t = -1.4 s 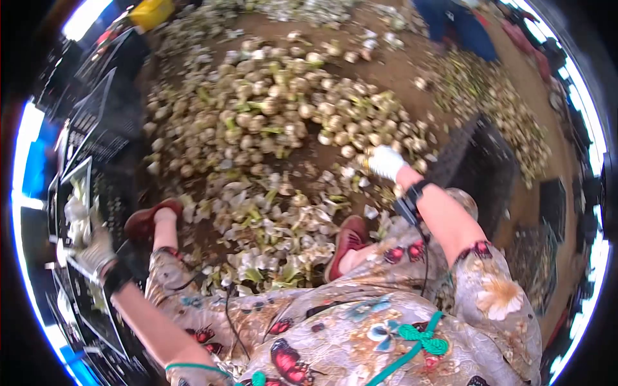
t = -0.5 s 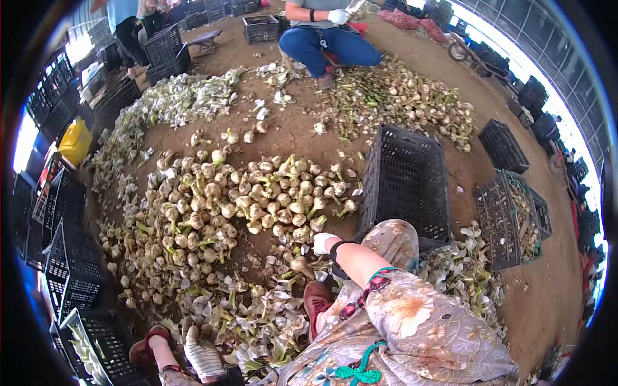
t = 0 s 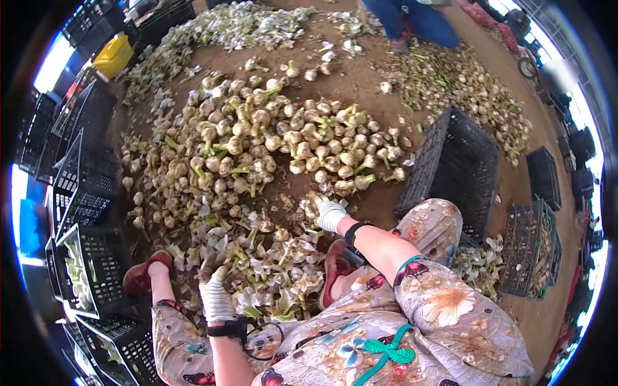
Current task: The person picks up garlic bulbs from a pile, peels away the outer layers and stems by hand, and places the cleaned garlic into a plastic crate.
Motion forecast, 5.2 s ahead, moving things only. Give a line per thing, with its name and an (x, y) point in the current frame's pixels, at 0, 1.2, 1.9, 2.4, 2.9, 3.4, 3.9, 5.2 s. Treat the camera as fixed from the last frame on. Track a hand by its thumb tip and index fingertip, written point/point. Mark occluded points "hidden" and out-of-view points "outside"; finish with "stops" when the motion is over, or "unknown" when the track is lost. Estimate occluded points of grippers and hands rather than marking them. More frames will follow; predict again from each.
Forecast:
small yellow-handled knife: (314, 209) (237, 259) (230, 254) (234, 260) (266, 266) (248, 296) hidden (234, 255)
garlic bulb with stem: (309, 205) (220, 266) (215, 275) (216, 269) (208, 272) (211, 273) hidden hidden
garlic bulb with stem: hidden hidden hidden hidden hidden hidden (324, 177) (220, 270)
left hand: (222, 268)/(214, 254) (198, 273)/(210, 254) (208, 293)/(207, 264) (200, 280)/(203, 258) (179, 273)/(190, 263) (187, 274)/(195, 266) (154, 284)/(149, 275) (217, 273)/(217, 255)
right hand: (320, 215)/(318, 199) (227, 258)/(223, 255) (221, 248)/(213, 245) (220, 263)/(218, 255) (264, 267)/(264, 261) (248, 295)/(248, 283) (328, 175)/(331, 168) (228, 257)/(226, 250)

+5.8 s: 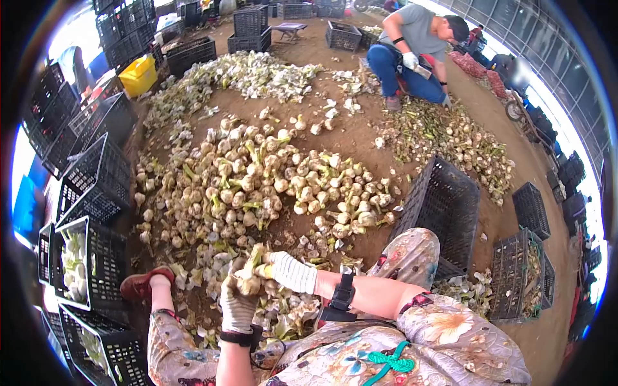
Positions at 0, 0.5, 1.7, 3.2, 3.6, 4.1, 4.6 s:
small yellow-handled knife: (264, 271) (258, 267) (253, 277) hidden (289, 216) (256, 263) (257, 267)
garlic bulb with stem: (248, 282) (235, 276) (233, 282) hidden hidden hidden hidden
garlic bulb with stem: hidden hidden hidden (320, 219) (268, 226) (244, 274) (238, 274)
left hand: (229, 277)/(242, 264) (217, 271)/(227, 261) (230, 272)/(227, 267) (180, 272)/(185, 267) (249, 267)/(234, 251) (229, 270)/(240, 260) (221, 269)/(239, 260)
right hand: (257, 271)/(254, 273) (252, 265)/(243, 255) (244, 277)/(239, 278) (323, 208)/(323, 202) (286, 216)/(281, 218) (246, 264)/(243, 263) (248, 264)/(243, 263)

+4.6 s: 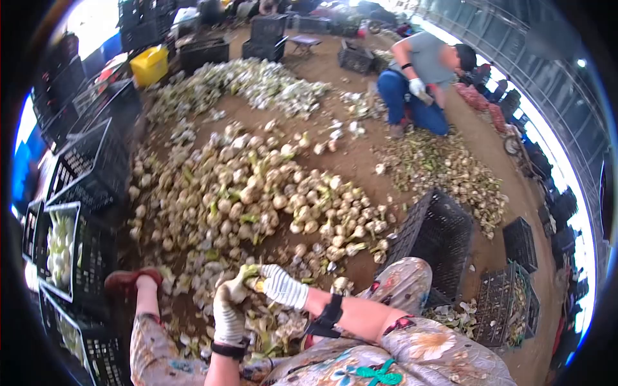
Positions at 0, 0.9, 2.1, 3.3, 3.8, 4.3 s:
garlic bulb with stem: (236, 289) (249, 302) (236, 293) hidden hidden hidden
garlic bulb with stem: hidden (362, 269) (362, 269) (362, 269) (314, 272) (245, 288)
left hand: (219, 283)/(237, 275) (249, 303)/(248, 283) (229, 284)/(233, 279) (162, 281)/(153, 267) (253, 290)/(242, 269) (234, 288)/(240, 276)
right hand: (248, 281)/(242, 280) (257, 275)/(253, 271) (252, 290)/(247, 285) (362, 251)/(366, 251) (329, 264)/(326, 261) (248, 281)/(246, 278)

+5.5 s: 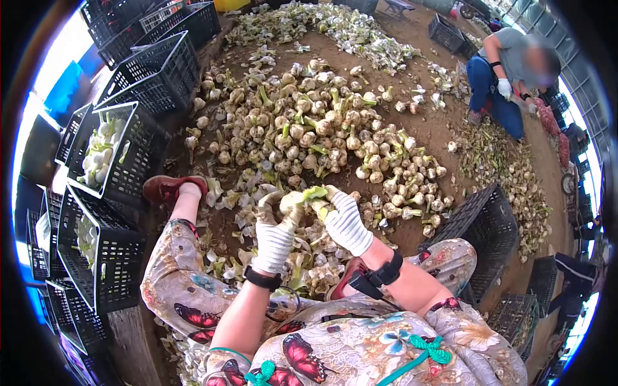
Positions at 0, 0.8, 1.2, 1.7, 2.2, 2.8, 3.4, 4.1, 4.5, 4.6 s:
small yellow-handled knife: (322, 210) (335, 213) (321, 204) (323, 208) (313, 224) (313, 219) (327, 232) (323, 232) (316, 229) (314, 246)
garlic bulb with stem: (293, 204) (291, 206) (298, 211) (296, 211) (296, 209) (293, 209) (292, 208) (284, 209) (287, 226) (281, 222)
left hand: (301, 208)/(286, 194) (292, 216)/(285, 190) (295, 209)/(294, 192) (285, 204)/(290, 197) (292, 208)/(282, 196) (288, 209)/(292, 203) (279, 202)/(281, 198) (270, 197)/(275, 192) (281, 209)/(286, 204) (275, 206)/(281, 203)
right hand: (317, 202)/(314, 194) (328, 211)/(331, 205) (308, 203)/(303, 194) (308, 208)/(310, 204) (309, 213)/(313, 205) (306, 212)/(315, 201) (316, 225)/(321, 224) (318, 230)/(316, 220) (304, 225)/(298, 213) (300, 248)/(293, 239)

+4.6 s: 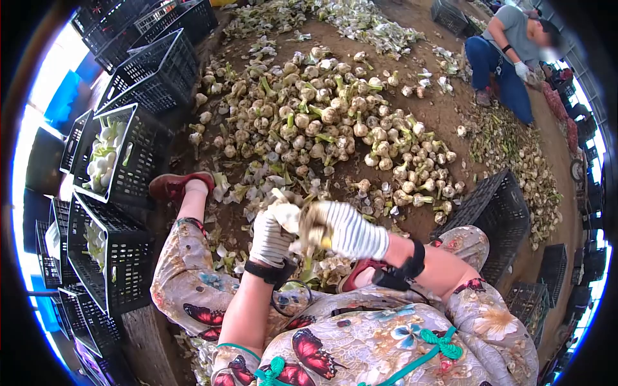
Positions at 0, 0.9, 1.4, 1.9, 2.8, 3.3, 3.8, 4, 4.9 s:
small yellow-handled knife: (323, 240) (323, 209) (324, 195) (328, 205) (333, 191) (323, 203) (328, 189) (331, 197) (327, 202)
garlic bulb with stem: hidden (335, 210) (299, 198) (304, 215) (294, 207) (297, 197) (307, 207) (292, 201) (302, 208)
left hand: (281, 199)/(287, 196) (230, 187)/(235, 176) (294, 199)/(295, 189) (287, 203)/(303, 195) (276, 194)/(294, 185) (303, 203)/(286, 184) (308, 217)/(307, 189) (296, 208)/(294, 186) (301, 215)/(303, 195)
right hand: (308, 243)/(300, 234) (339, 208)/(341, 200) (311, 189)/(305, 187) (313, 204)/(308, 204) (323, 185)/(321, 179) (315, 197)/(313, 186) (325, 178)/(321, 168) (318, 191)/(312, 177) (316, 193)/(319, 187)

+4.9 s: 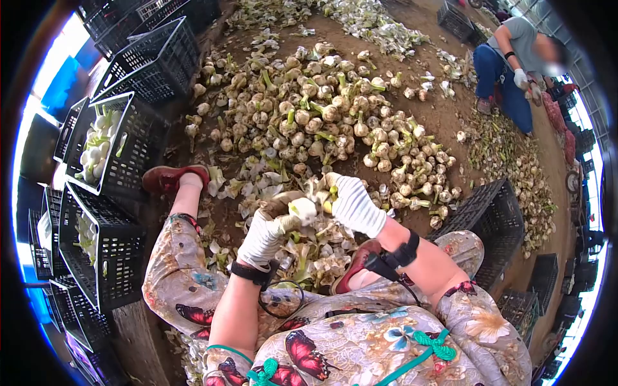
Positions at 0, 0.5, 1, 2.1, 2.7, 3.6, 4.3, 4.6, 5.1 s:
small yellow-handled knife: (327, 205) (321, 211) (315, 203) (315, 226) (340, 200) (308, 190) (318, 206) stops
garlic bulb with stem: (302, 210) (287, 197) (283, 202) (269, 198) hidden hidden hidden hidden hidden
garlic bulb with stem: (362, 186) (362, 186) (362, 186) (362, 186) (358, 186) (285, 193) (295, 200) stops
left hand: (302, 218)/(304, 196) (282, 198)/(285, 181) (288, 203)/(291, 194) (261, 199)/(270, 194) (139, 218)/(149, 201) (287, 197)/(284, 182) (299, 206)/(291, 186) (284, 198)/(289, 188) (272, 187)/(295, 189)
right hand: (317, 195)/(320, 188) (311, 202)/(302, 194) (303, 199)/(307, 201) (311, 223)/(313, 214) (337, 198)/(344, 191) (296, 183)/(290, 184) (308, 203)/(303, 194) (308, 206)/(301, 193) (311, 199)/(303, 186)

